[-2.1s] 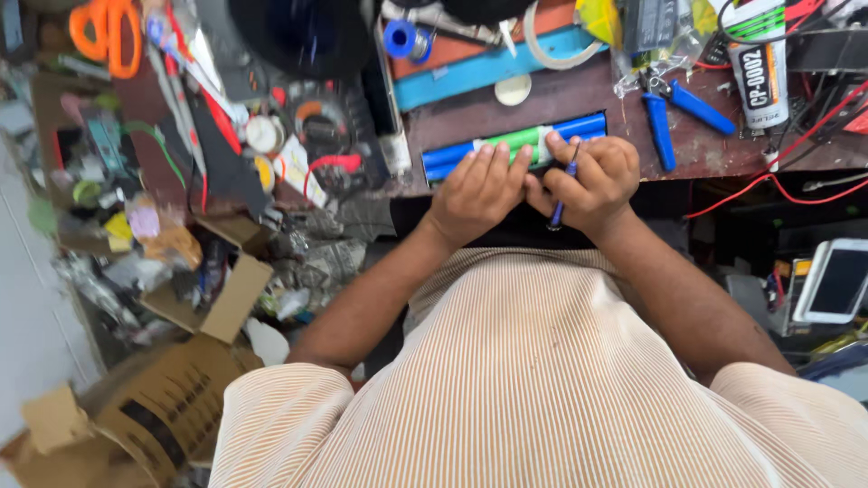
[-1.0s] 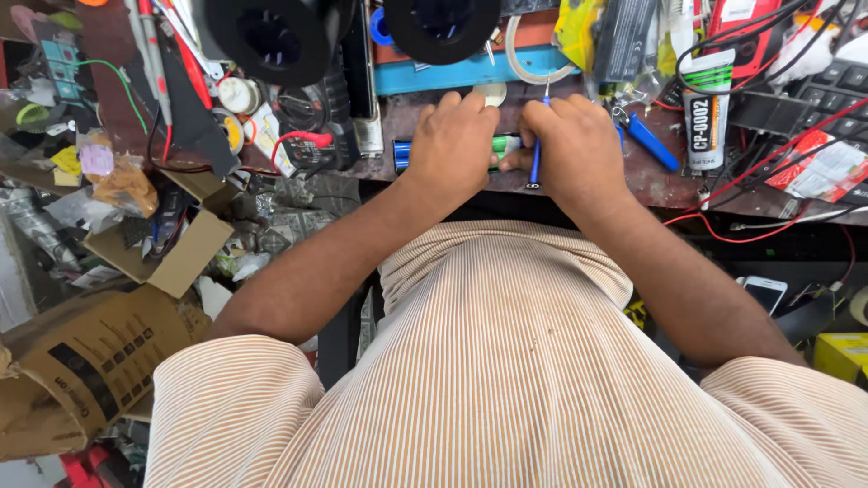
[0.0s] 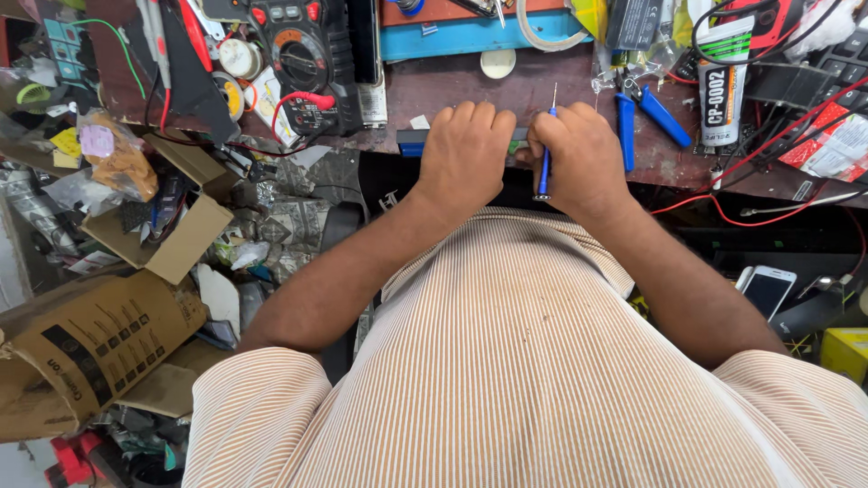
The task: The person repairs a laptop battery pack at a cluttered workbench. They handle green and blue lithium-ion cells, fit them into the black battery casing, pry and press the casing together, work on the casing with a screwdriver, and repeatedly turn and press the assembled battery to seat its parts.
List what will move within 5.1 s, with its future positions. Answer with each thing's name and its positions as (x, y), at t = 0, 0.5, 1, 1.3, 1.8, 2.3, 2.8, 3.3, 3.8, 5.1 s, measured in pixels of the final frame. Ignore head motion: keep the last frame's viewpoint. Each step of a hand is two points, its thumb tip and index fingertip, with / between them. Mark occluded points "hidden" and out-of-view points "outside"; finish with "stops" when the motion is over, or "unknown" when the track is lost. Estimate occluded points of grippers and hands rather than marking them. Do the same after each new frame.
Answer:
green and blue lithium-ion cell pack: (514, 145) (516, 146) (512, 130) (514, 130) (513, 130) (508, 126) (498, 122) (501, 121) (500, 122) (495, 132)
black battery casing tray: (515, 136) (517, 134) (519, 117) (521, 116) (521, 116) (516, 114) (506, 144) (511, 144) (510, 146) (499, 148)
blue precision screwdriver: (547, 157) (552, 155) (579, 132) (577, 131) (577, 132) (577, 133) (601, 124) (601, 124) (602, 126) (596, 128)
left hand: (492, 151)/(498, 136) (498, 150)/(502, 137) (523, 147)/(503, 128) (521, 146)/(505, 129) (521, 146)/(503, 130) (522, 148)/(504, 120) (525, 138)/(506, 114) (528, 139)/(509, 117) (539, 127)/(513, 111) (474, 147)/(466, 122)
right hand: (524, 155)/(543, 149) (528, 152)/(549, 147) (538, 135)/(566, 119) (539, 131)/(567, 118) (538, 130)/(567, 118) (537, 131)/(565, 119) (552, 110)/(582, 115) (552, 107)/(582, 111) (553, 107)/(582, 114) (536, 136)/(587, 122)

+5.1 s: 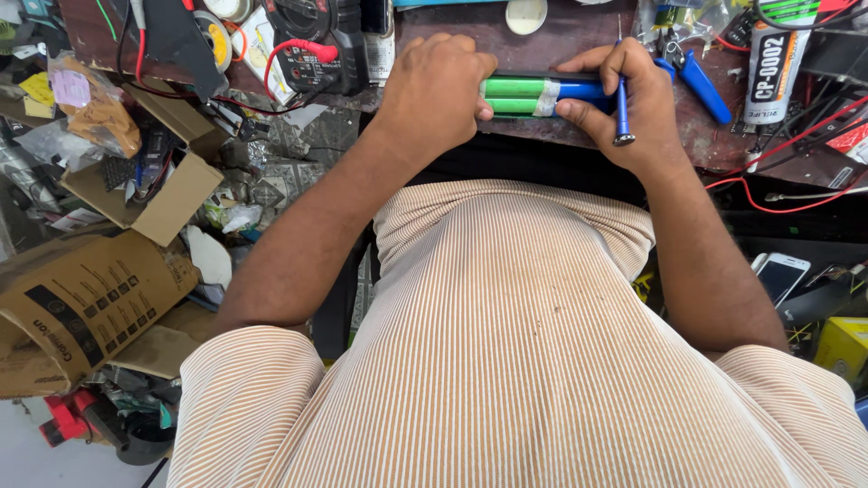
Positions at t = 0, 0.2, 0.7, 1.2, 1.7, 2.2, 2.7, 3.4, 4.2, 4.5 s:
green and blue lithium-ion cell pack: (510, 96) (510, 93) (512, 95) (511, 91) (512, 98) (514, 81) (514, 73) (516, 61) (449, 38) (426, 9)
black battery casing tray: (513, 115) (510, 113) (512, 116) (515, 112) (514, 118) (514, 101) (517, 91) (523, 81) (450, 54) (440, 23)
black battery cover with label: outside outside outside outside outside outside outside outside (674, 9) (649, 31)
blue precision screwdriver: (621, 98) (622, 99) (614, 98) (602, 101) (580, 114) (625, 106) outside hidden hidden outside
left hand: (485, 112)/(478, 84) (492, 100)/(495, 61) (493, 84)/(495, 64) (513, 102)/(490, 64) (503, 104)/(490, 80) (509, 85)/(502, 53) (516, 84)/(503, 28) (519, 105)/(511, 57) (491, 89)/(478, 31) (469, 65)/(459, 12)
right hand: (554, 103)/(613, 90) (554, 102)/(613, 89) (549, 96)/(605, 88) (548, 96)/(594, 87) (535, 102)/(571, 97) (572, 74)/(614, 79) outside outside (587, 85)/(596, 38) (544, 99)/(545, 68)

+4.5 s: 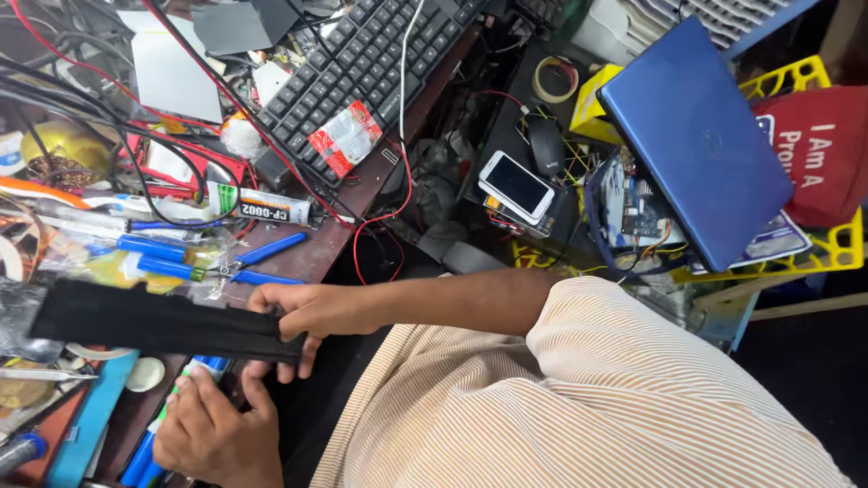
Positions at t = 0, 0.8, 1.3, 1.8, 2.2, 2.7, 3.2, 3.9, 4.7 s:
green and blue lithium-ion cell pack: (174, 411) (223, 355) (223, 355) hidden hidden hidden hidden hidden hidden
black battery casing tray: (201, 393) (255, 343) (255, 343) (255, 343) (249, 351) (249, 356) (250, 354) (252, 354) (263, 345)
black battery cover with label: (163, 323) (147, 391) (144, 402) (128, 474) (137, 465) (151, 446) (142, 455) (141, 457) (144, 433)
left hand: (246, 374)/(199, 375) (254, 361)/(236, 347) (186, 461)/(192, 437) (213, 402)/(163, 417) (217, 404)/(168, 419) (211, 406)/(163, 425) (213, 402)/(157, 425) (214, 403)/(157, 426) (287, 340)/(211, 346)
right hand: (278, 334)/(259, 324) (296, 251)/(270, 285) (307, 259)/(270, 258) (294, 283)/(249, 286) (300, 293)/(253, 296) (295, 306)/(250, 305) (297, 300)/(254, 303) (303, 298)/(259, 304) (299, 312)/(255, 319)

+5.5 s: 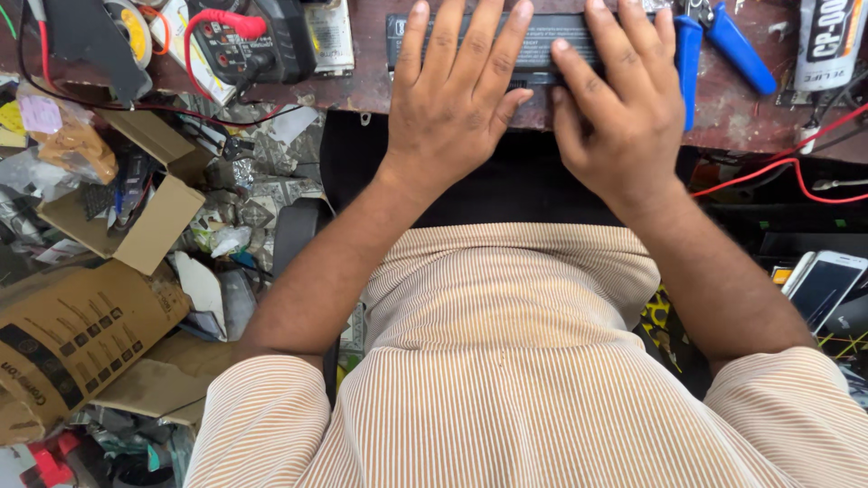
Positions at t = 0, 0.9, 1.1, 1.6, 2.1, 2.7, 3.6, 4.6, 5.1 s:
left hand: (528, 89)/(521, 5) (522, 84)/(514, 12) (519, 87)/(513, 16) (532, 109)/(521, 10) (495, 63)/(503, 31) (503, 113)/(489, 52) (528, 84)/(514, 42) (533, 102)/(501, 56) (498, 92)/(484, 79)
right hand: (563, 93)/(559, 51) (598, 90)/(609, 28) (598, 90)/(593, 47) (592, 92)/(592, 56) (598, 103)/(594, 61) (561, 105)/(569, 76) (548, 99)/(566, 63) (552, 94)/(571, 51) (549, 106)/(570, 89)

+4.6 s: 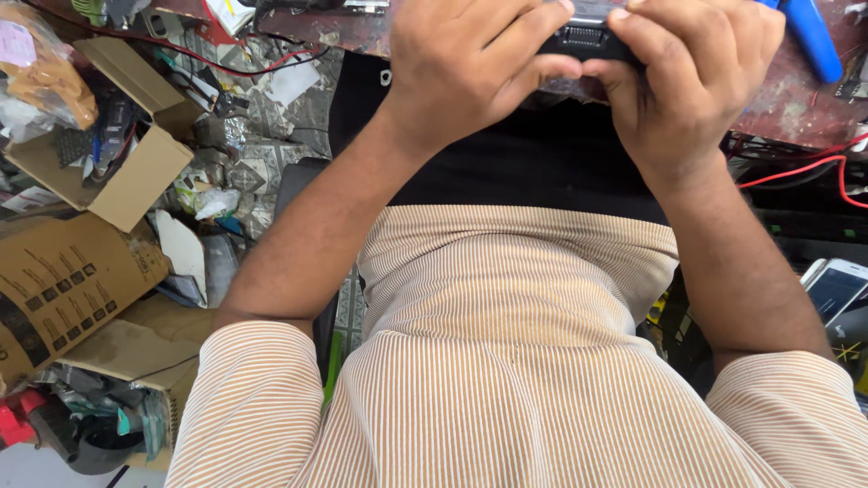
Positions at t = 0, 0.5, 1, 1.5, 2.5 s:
black battery casing tray: (578, 41) (572, 56) (563, 63) (563, 60) (566, 56)
black battery cover with label: (586, 8) (588, 15) (577, 23) (574, 25) (566, 28)
left hand: (574, 71)/(547, 14) (534, 58)/(521, 41) (519, 67)/(525, 25) (515, 67)/(524, 26) (483, 14)/(466, 33)
right hand: (592, 66)/(619, 19) (585, 80)/(611, 62) (620, 92)/(647, 34) (618, 88)/(638, 26) (655, 86)/(649, 40)

